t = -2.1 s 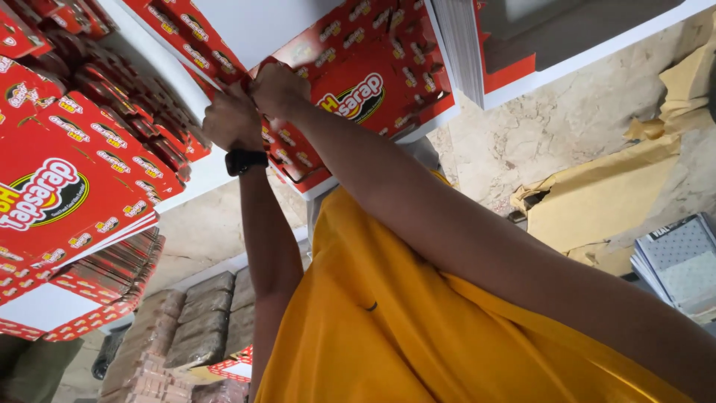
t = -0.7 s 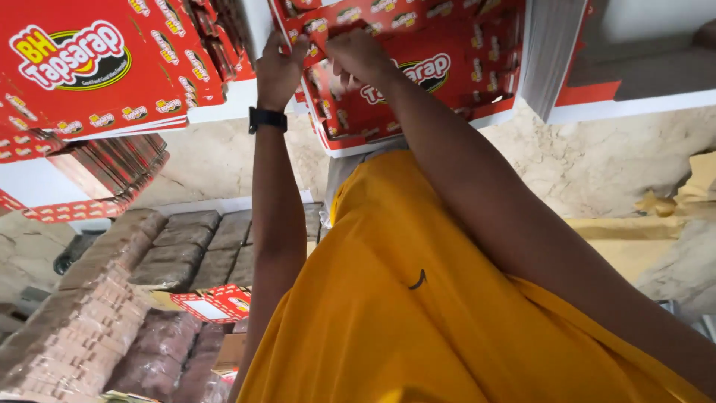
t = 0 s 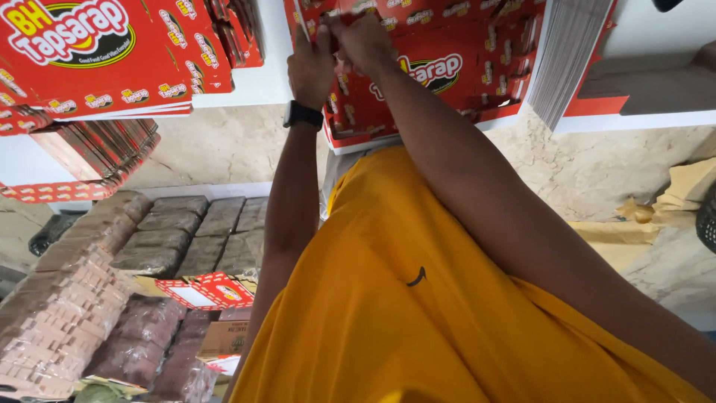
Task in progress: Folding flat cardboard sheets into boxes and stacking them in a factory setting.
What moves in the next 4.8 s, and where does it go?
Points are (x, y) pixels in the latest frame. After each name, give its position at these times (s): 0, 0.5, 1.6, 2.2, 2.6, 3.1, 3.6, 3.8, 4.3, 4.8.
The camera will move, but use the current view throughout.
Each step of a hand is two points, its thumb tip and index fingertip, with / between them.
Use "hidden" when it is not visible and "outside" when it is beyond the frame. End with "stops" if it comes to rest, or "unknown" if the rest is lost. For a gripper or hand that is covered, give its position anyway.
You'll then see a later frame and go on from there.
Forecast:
bunch of red printed box blanks: (414, 22) (416, 19) (415, 18) (411, 21) (411, 14) (414, 5) (412, 17) (409, 17) (407, 27) (407, 27)
bunch of cardboard offcut frames: (375, 141) (378, 138) (362, 151) (363, 151) (367, 148) (364, 149) (373, 144) (406, 137) (418, 140) (425, 144)
left hand: (322, 27)/(316, 33) (323, 15)/(313, 16) (317, 17)/(310, 6) (329, 24)/(299, 9) (325, 20)/(308, 10) (320, 28)/(291, 13) (321, 17)/(289, 10) (321, 9)/outside (321, 25)/outside (349, 152)/(341, 112)
right hand: (327, 18)/(335, 50) (353, 74)/(357, 71) (319, 22)/(344, 39) (320, 32)/(341, 38) (318, 19)/(338, 40) (313, 28)/(334, 41) (307, 19)/(331, 44) (366, 45)/(385, 70) (487, 136)/(509, 97) (487, 139)/(512, 90)

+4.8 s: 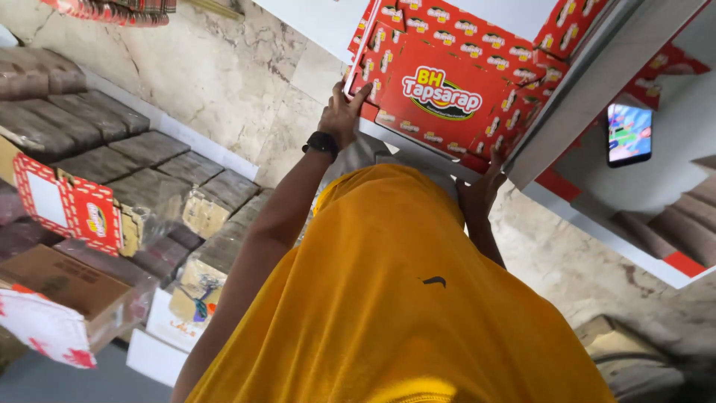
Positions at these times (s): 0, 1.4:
bunch of cardboard offcut frames: (414, 152) (390, 154)
left hand: (349, 123)/(368, 82) (323, 126)/(336, 93)
right hand: (460, 178)/(497, 148) (435, 200)/(463, 172)

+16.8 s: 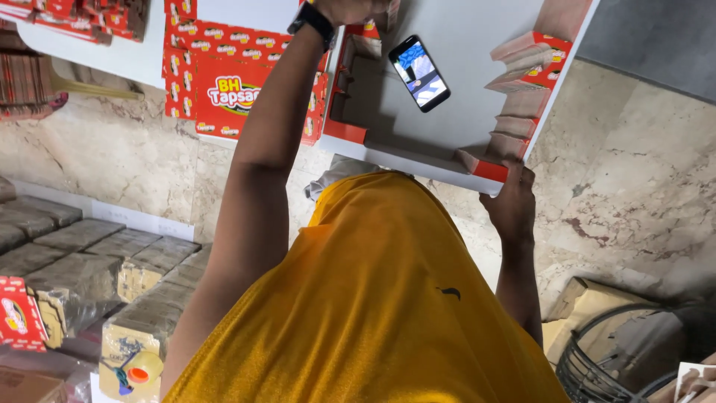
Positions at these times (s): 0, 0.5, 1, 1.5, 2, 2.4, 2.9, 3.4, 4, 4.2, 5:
left hand: (384, 3)/(370, 16) (337, 112)/(325, 110) (335, 96)/(337, 56) (331, 93)/(343, 70) (330, 90)/(341, 74) (353, 107)/(346, 54) (330, 140)/(342, 126) (330, 143)/(341, 130) (333, 149)/(347, 121) (338, 141)/(316, 93) (327, 86)/(336, 92)
right hand: (482, 195)/(508, 163) (486, 194)/(506, 164) (485, 194)/(503, 162) (488, 196)/(502, 161) (483, 197)/(504, 159) (511, 109)/(546, 55) (520, 89)/(528, 40) (516, 88)/(526, 41) (505, 99)/(545, 20) (529, 110)/(577, 73) (520, 136)/(524, 144)

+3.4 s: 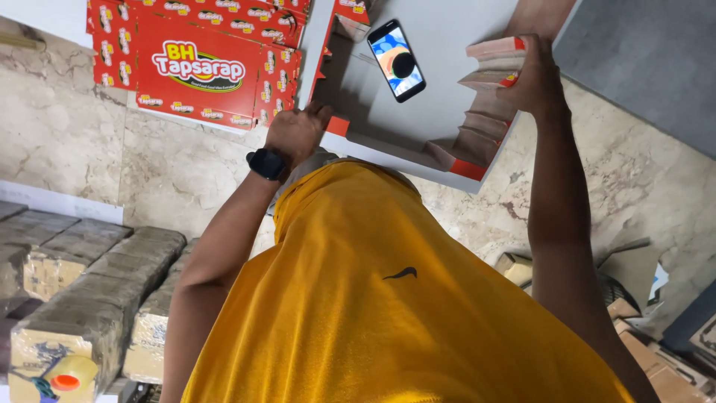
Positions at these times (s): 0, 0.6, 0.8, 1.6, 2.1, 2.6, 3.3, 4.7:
bunch of red printed box blanks: (204, 28) (204, 28) (204, 28) (204, 28) (204, 28) (204, 28) (195, 44) outside
left hand: (309, 127)/(321, 113) (315, 136)/(333, 106) (335, 133)/(310, 76) (315, 66)/(320, 71) (315, 67)/(309, 50) (230, 108)/(249, 127) (194, 87)/(205, 101) outside
right hand: (502, 87)/(516, 42) (490, 97)/(539, 25) (513, 111)/(561, 80) (500, 134)/(499, 141) (503, 136)/(508, 134) (504, 209)/(498, 204) (378, 229)/(383, 229) (270, 179)/(271, 186)

